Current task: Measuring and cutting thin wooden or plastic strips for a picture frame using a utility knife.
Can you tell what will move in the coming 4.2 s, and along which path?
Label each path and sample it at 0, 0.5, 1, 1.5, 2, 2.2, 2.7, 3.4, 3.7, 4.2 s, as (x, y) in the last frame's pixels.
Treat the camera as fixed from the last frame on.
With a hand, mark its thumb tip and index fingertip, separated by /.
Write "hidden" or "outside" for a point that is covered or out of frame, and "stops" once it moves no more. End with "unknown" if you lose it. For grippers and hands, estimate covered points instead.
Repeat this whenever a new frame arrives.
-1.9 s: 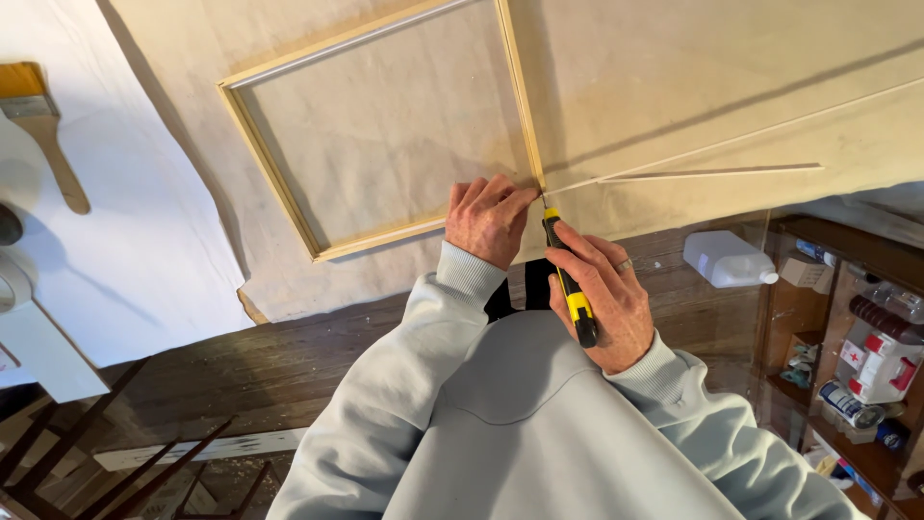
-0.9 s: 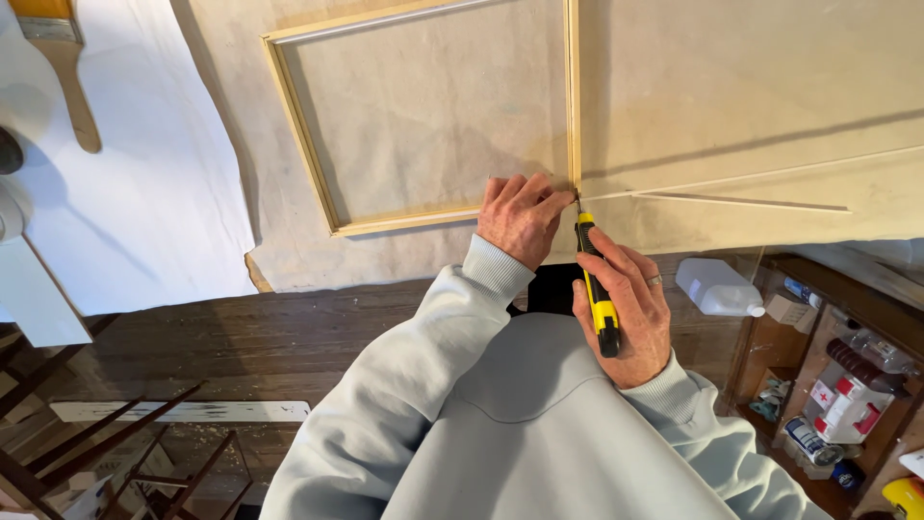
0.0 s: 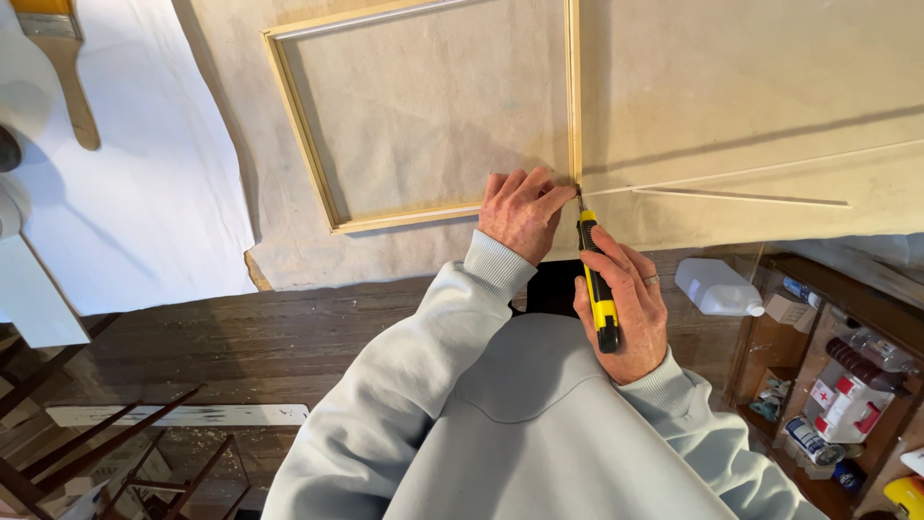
yellow and black utility knife: (598, 282) (597, 279) (605, 276) (609, 277) (733, 320) (707, 340) (601, 285) (585, 276) (584, 274) (581, 263)
long thin white strip: (679, 179) (681, 178) (704, 172) (686, 177) (677, 189) (658, 206) (617, 210) (593, 218) stops
left hand: (560, 198)/(568, 195) (565, 194)/(572, 192) (566, 195)/(573, 194) (565, 197)/(571, 194) (571, 203)/(579, 199) (564, 222)/(578, 214) (567, 227)/(573, 224) (554, 226)/(573, 228) stops
right hand: (579, 275)/(581, 251) (579, 273)/(579, 249) (588, 269)/(588, 244) (587, 277)/(596, 251) (782, 355)/(762, 308) (701, 374)/(726, 308) (592, 306)/(608, 262) (580, 301)/(589, 256) stops

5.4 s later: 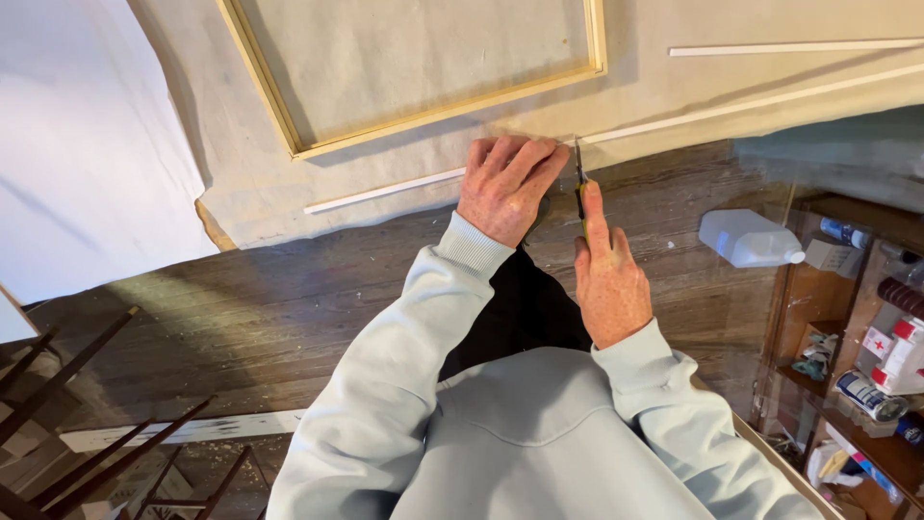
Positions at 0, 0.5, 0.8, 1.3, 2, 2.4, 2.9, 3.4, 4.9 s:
yellow and black utility knife: (583, 202) (580, 203) (585, 214) (703, 157) outside outside outside hidden hidden
long thin white strip: (621, 133) (632, 146) (638, 163) (683, 125) (843, 81) (921, 81) hidden hidden hidden
short thin white strip piece: hidden hidden hidden hidden hidden (399, 232) (534, 414) outside outside
left hand: (555, 154)/(569, 150) (553, 156)/(565, 156) (551, 160)/(564, 160) (556, 156)/(556, 162) (550, 150)/(551, 164) (513, 181)/(508, 184) (474, 312)/(476, 295) (216, 502)/(218, 475) outside
right hand: (580, 244)/(591, 192) (582, 248)/(586, 191) (585, 253)/(593, 192) (683, 176)/(711, 124) (617, 147)/(616, 140) (619, 156)/(616, 140) (495, 389)/(473, 332) outside (252, 296)/(249, 292)

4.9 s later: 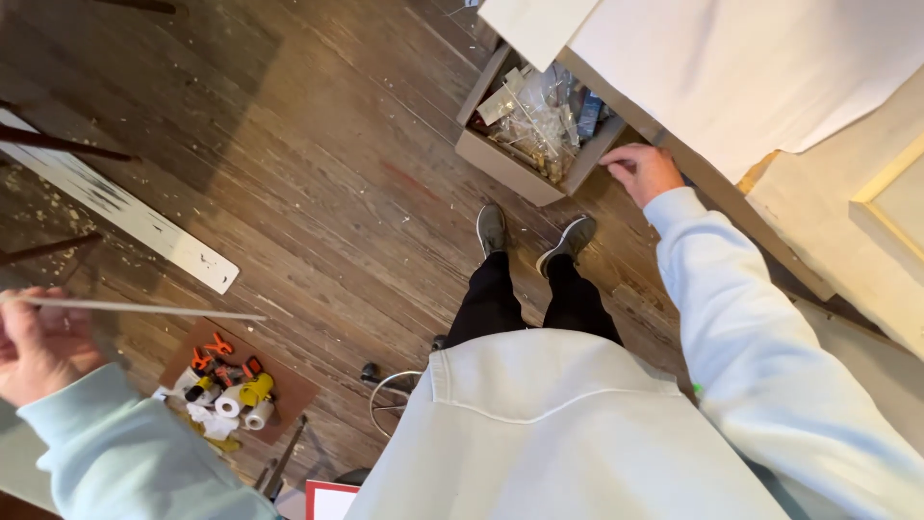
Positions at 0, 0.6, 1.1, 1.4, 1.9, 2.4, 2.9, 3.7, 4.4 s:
short thin white strip piece: (137, 308) (404, 232) (805, 336) outside outside outside outside outside outside
left hand: (11, 301)/(21, 300) (401, 250)/(405, 239) (819, 348)/(856, 343) outside outside outside outside outside outside
right hand: (613, 170)/(606, 163) (746, 294)/(745, 280) outside outside outside outside outside outside outside

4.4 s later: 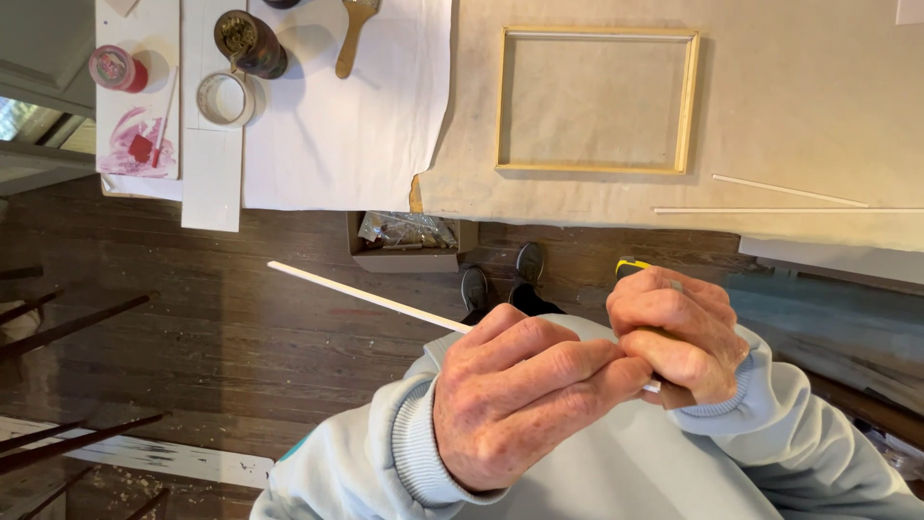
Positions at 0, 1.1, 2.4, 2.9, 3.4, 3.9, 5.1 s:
yellow and black utility knife: (635, 282) (641, 281) (615, 239) (612, 235) (612, 239) (617, 241) (619, 258)
short thin white strip piece: (459, 326) (497, 218) (526, 194) stops
left hand: (622, 380)/(637, 366) (581, 232)/(594, 223) (592, 200)/(615, 202) (592, 202)/(613, 203) stops
right hand: (604, 364)/(625, 350) (634, 289)/(639, 263) (608, 246)/(618, 216) (608, 243)/(615, 212) (606, 248)/(615, 215) (601, 258)/(612, 221) (604, 261)/(620, 222)

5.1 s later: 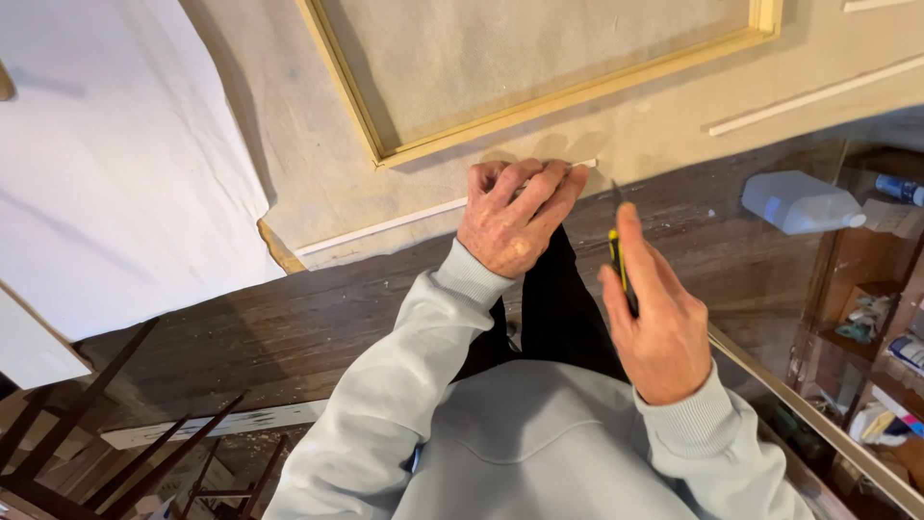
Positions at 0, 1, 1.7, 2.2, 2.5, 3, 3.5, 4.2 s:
yellow and black utility knife: (621, 260) (601, 241) (599, 235) (598, 236) (604, 238) (600, 248) (605, 252) (601, 260)
short thin white strip piece: (446, 207) (442, 203) (437, 207) (440, 209) (439, 209) (441, 210) (441, 208) (429, 218)
left hand: (565, 191)/(590, 165) (556, 188)/(591, 167) (557, 194)/(581, 172) (559, 192)/(584, 171) (563, 193)/(585, 172) (561, 195)/(587, 172) (563, 200)/(586, 177) (555, 211)/(578, 185)
right hand: (599, 260)/(612, 200) (590, 236)/(593, 183) (583, 242)/(585, 188) (596, 243)/(587, 188) (592, 245)/(592, 185) (590, 252)/(592, 196) (589, 255)/(588, 197) (600, 255)/(584, 204)

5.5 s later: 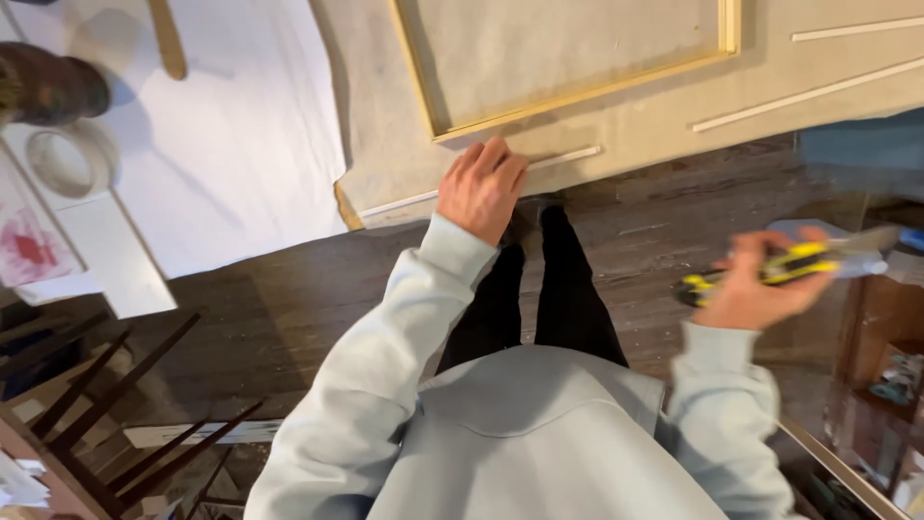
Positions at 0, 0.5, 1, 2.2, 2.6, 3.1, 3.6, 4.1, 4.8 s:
yellow and black utility knife: (780, 267) (661, 325) (632, 479) outside outside outside outside outside (708, 255)
short thin white strip piece: (481, 182) (458, 207) (499, 480) outside outside outside outside outside (524, 207)
left hand: (518, 169)/(517, 169) (426, 167)/(417, 157) (512, 509)/(467, 463) outside outside outside outside outside (634, 195)/(651, 187)
right hand: (732, 239)/(787, 230) (588, 329)/(633, 313) (535, 491)/(570, 488) outside outside outside outside outside (700, 254)/(707, 215)

